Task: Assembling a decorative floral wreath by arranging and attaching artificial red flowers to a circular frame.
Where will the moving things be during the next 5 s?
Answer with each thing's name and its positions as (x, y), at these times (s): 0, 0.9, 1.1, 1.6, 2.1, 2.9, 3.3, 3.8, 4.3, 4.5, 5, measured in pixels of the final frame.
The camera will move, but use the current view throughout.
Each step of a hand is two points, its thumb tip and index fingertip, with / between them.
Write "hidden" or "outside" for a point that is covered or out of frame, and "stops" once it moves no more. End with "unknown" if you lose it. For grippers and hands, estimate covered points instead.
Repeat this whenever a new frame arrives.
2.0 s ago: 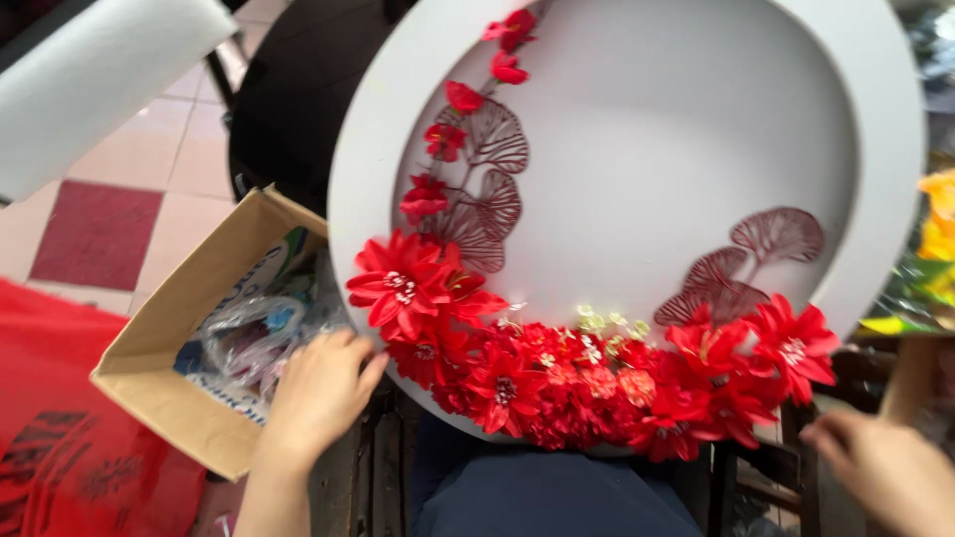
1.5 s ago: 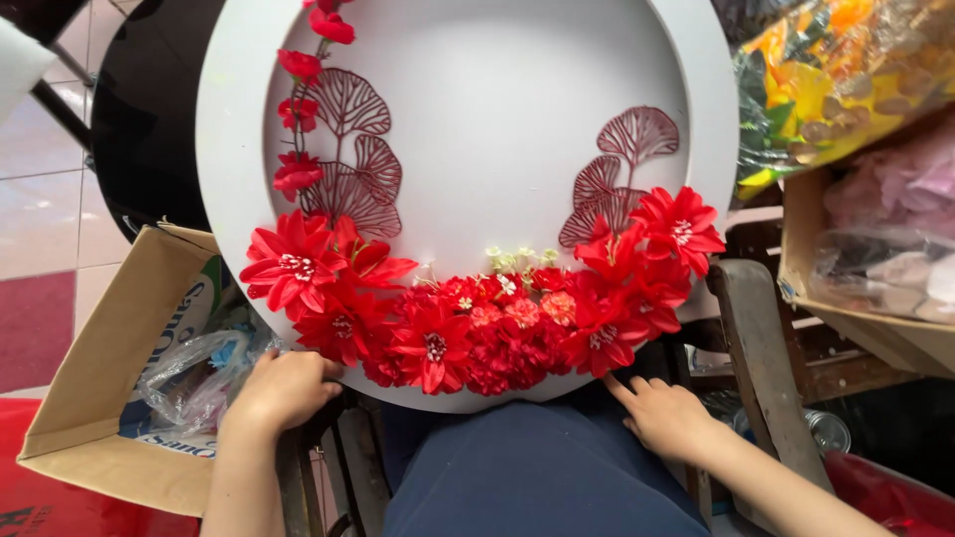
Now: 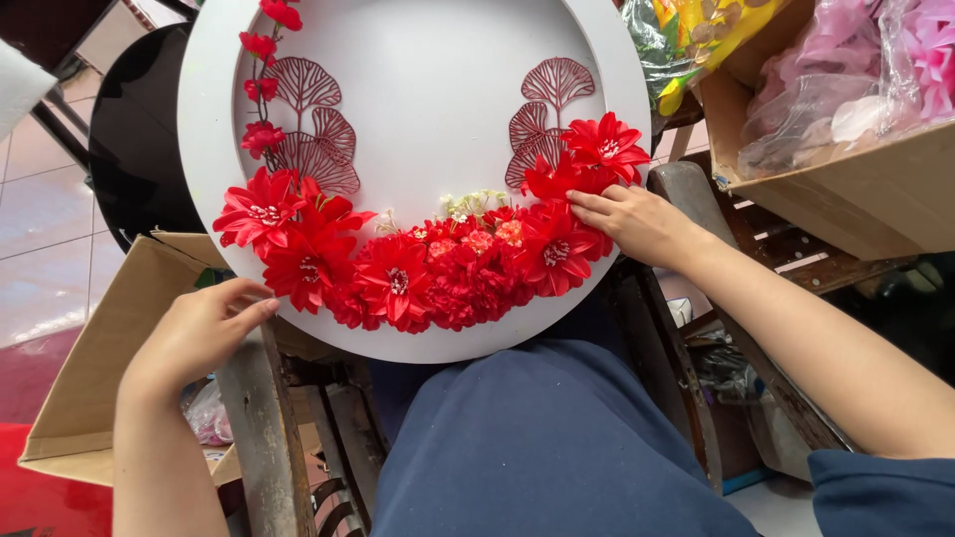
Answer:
large red artificial lily: (398, 280) (398, 280) (398, 280) (398, 280) (398, 280) (398, 280) (388, 288) (443, 210) (603, 194) stops
left hand: (274, 304)/(276, 310) (353, 337)/(331, 312) (348, 344)/(330, 339) (352, 311)/(336, 341) (329, 296)/(314, 338) (301, 287)/(293, 307) (340, 303)/(329, 303) (340, 319)/(334, 322) (396, 264)/(386, 247) (396, 277)/(396, 272) (389, 280)/(402, 269)
right hand: (621, 222)/(571, 209) (639, 127)/(624, 109) (650, 124)/(633, 103) (619, 186)/(607, 176) (602, 181)/(579, 166) (381, 265)/(371, 239) (387, 278)/(385, 262) (466, 186)/(456, 163) (623, 166)/(623, 156) stops

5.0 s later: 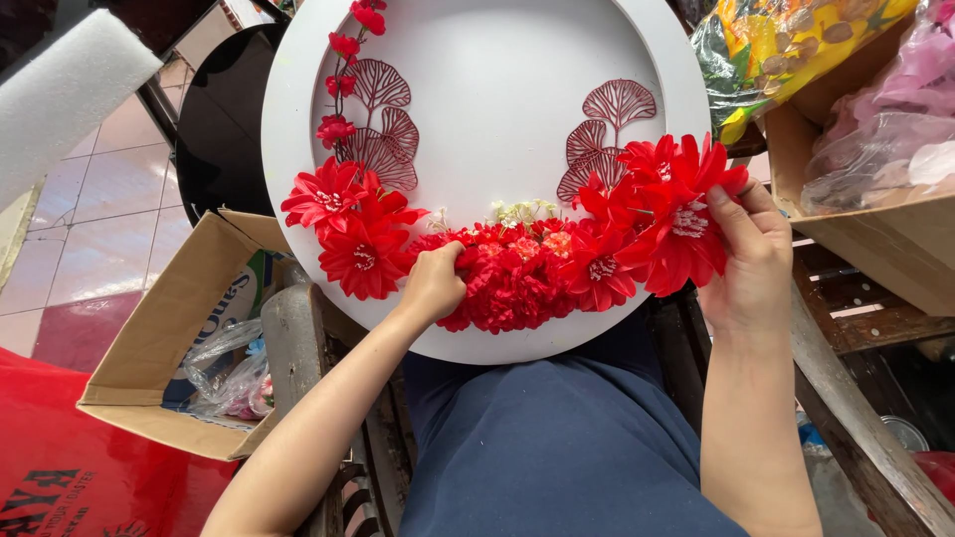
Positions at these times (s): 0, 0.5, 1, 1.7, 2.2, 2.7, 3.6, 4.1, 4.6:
large red artificial lily: (686, 218) (692, 215) (470, 288) (412, 296) (412, 289) (406, 304) stops
left hand: (445, 280)/(458, 271) (450, 282)/(463, 264) (397, 249)/(405, 231) (425, 285)/(420, 273) (413, 279)/(415, 271) (377, 259)/(373, 265) (363, 255)/(363, 257) (336, 238)/(339, 240) (270, 234)/(252, 219)
right hand: (714, 189)/(716, 176) (721, 186)/(724, 172) (482, 267)/(488, 246) (468, 287)/(465, 267) (490, 272)/(484, 247) (468, 290)/(446, 276) (479, 328)/(450, 317) (636, 272)/(631, 263) (630, 281)/(629, 281)

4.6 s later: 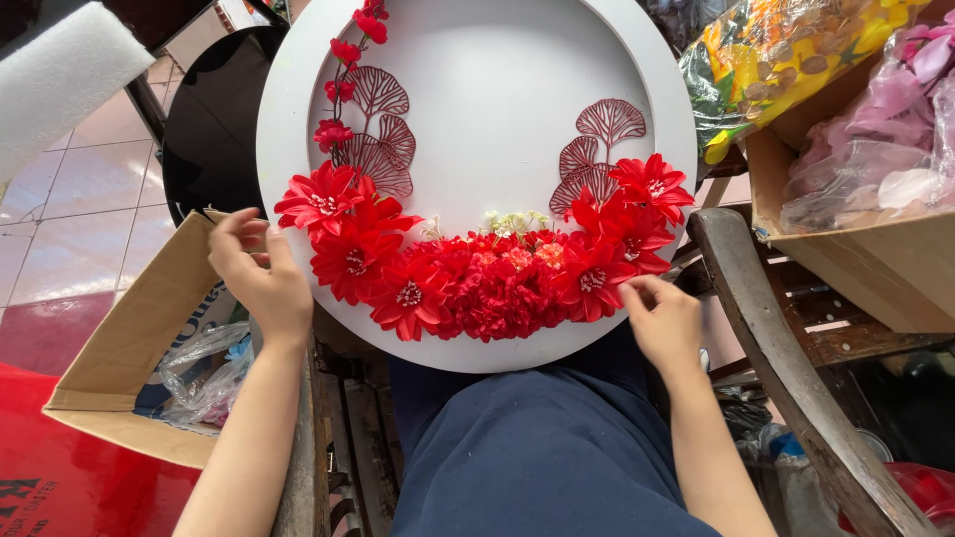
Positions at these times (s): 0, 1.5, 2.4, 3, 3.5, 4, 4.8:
large red artificial lily: (322, 204) (322, 204) (322, 204) (332, 222) (337, 227) (330, 230) (330, 230)
left hand: (271, 229)/(254, 213) (297, 275)/(268, 230) (267, 248)/(258, 231) (340, 246)/(349, 239) (322, 240)/(330, 223) (301, 236)/(265, 227) (318, 240)/(291, 225)
right hand: (625, 287)/(624, 287) (648, 278)/(650, 276) (644, 288)/(633, 283) (643, 290)/(630, 284) (642, 290)/(630, 284) (661, 295)/(678, 284) (649, 231)/(633, 200)

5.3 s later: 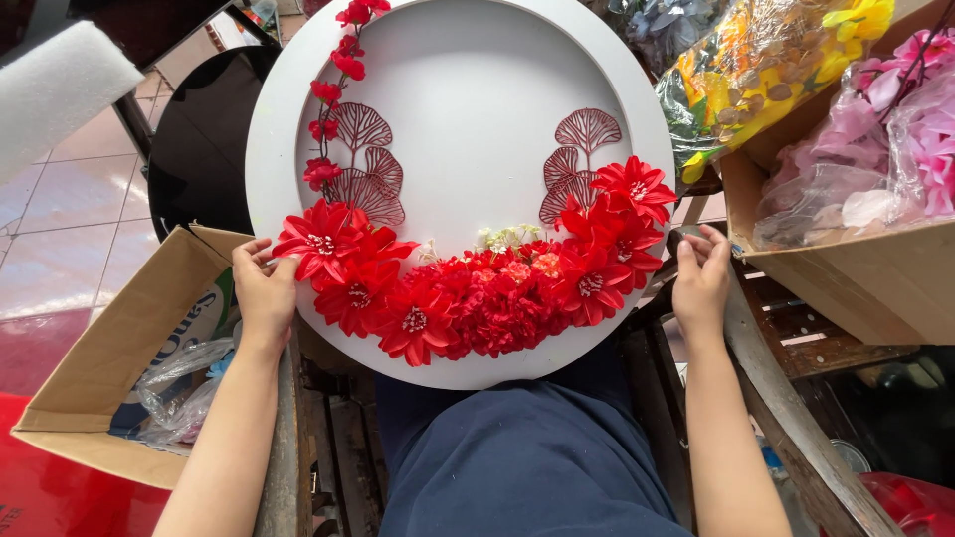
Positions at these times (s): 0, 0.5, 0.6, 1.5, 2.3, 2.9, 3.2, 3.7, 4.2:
left hand: (299, 257)/(272, 241) (289, 261)/(263, 246) (290, 262)/(263, 247) (292, 264)/(286, 253) (296, 264)/(291, 255) (296, 263)/(295, 254) (297, 261)/(294, 251) (302, 240)/(287, 241) (326, 240)/(274, 231)
right hand: (686, 244)/(703, 227) (637, 191)/(644, 190) (636, 192)/(645, 190) (632, 204)/(637, 191) (663, 202)/(651, 214) (622, 257)/(665, 211) (680, 243)/(695, 224) (722, 270)/(720, 264) (613, 292)/(603, 286)

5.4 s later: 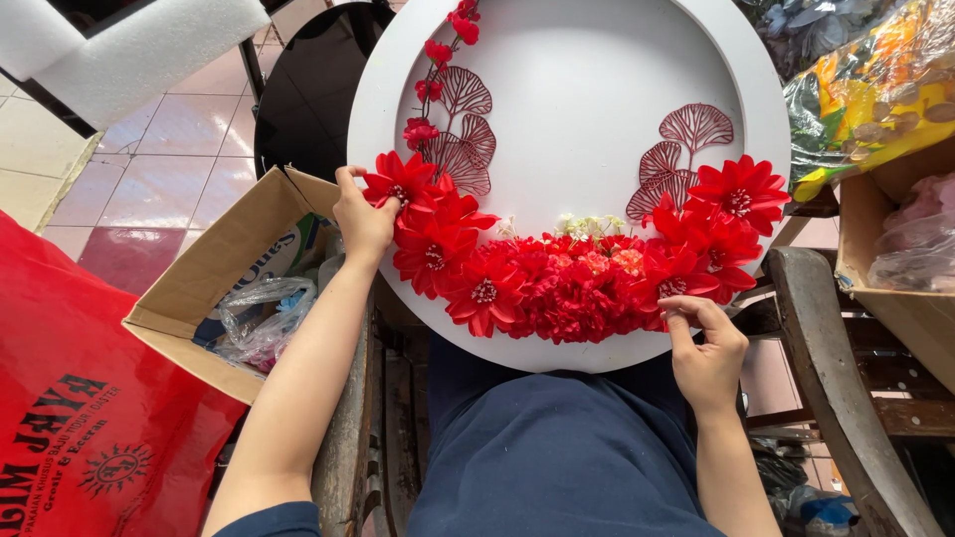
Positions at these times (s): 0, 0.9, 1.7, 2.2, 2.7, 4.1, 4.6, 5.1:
large red artificial lily: (400, 191) (401, 192) (414, 207) (408, 196) stops
left hand: (391, 198)/(363, 171) (410, 223)/(376, 202) (401, 208)/(422, 203) (424, 203)/(413, 188) (480, 256)/(480, 232) (438, 204)/(455, 190) (493, 267)/(470, 241) (468, 247)/(453, 240)
right hand: (671, 302)/(662, 302) (675, 302)/(663, 302) (650, 326)/(639, 322) (648, 329)/(637, 325) (645, 331)/(633, 329) (734, 185)/(727, 179) (710, 181)/(708, 168) (613, 193)/(604, 184)

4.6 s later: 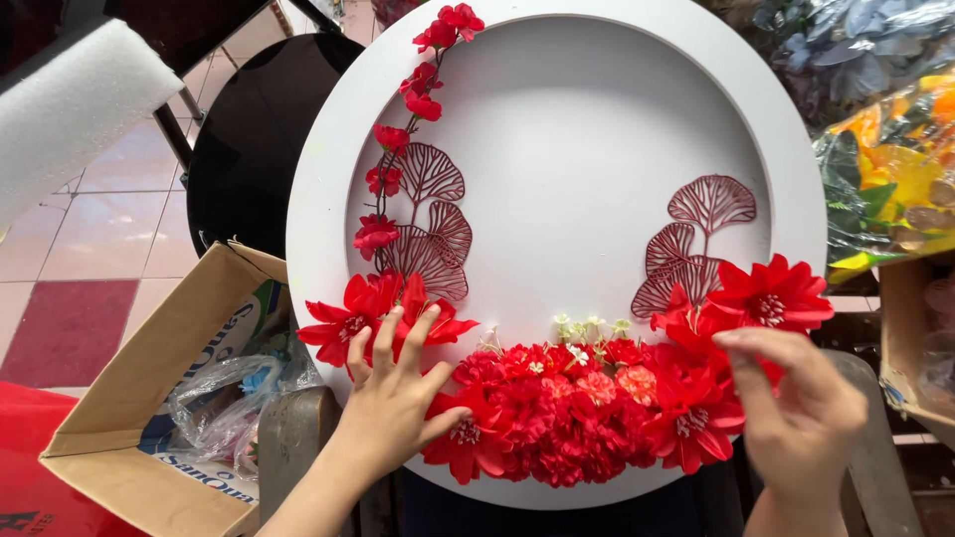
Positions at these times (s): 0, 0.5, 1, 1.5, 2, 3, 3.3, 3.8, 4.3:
red artificial carnation: (480, 374) (480, 374) (480, 374) (480, 374) (480, 374) (484, 368) (486, 372) (482, 384) (460, 396)
left hand: (468, 412)/(438, 382) (436, 397)/(417, 392) (436, 361)/(430, 344) (459, 390)/(436, 361) (515, 442)/(516, 422) (517, 402)/(515, 374) (524, 409)/(525, 392) (472, 365)/(475, 357) (462, 377)/(472, 341)
right hand: (733, 351)/(732, 339) (610, 341)/(598, 333) (779, 306)/(768, 306) (680, 345)/(678, 331) (593, 404)/(586, 391) (596, 392)/(598, 374) (599, 397)/(601, 375) (639, 371)/(632, 359) (548, 410)/(565, 370)

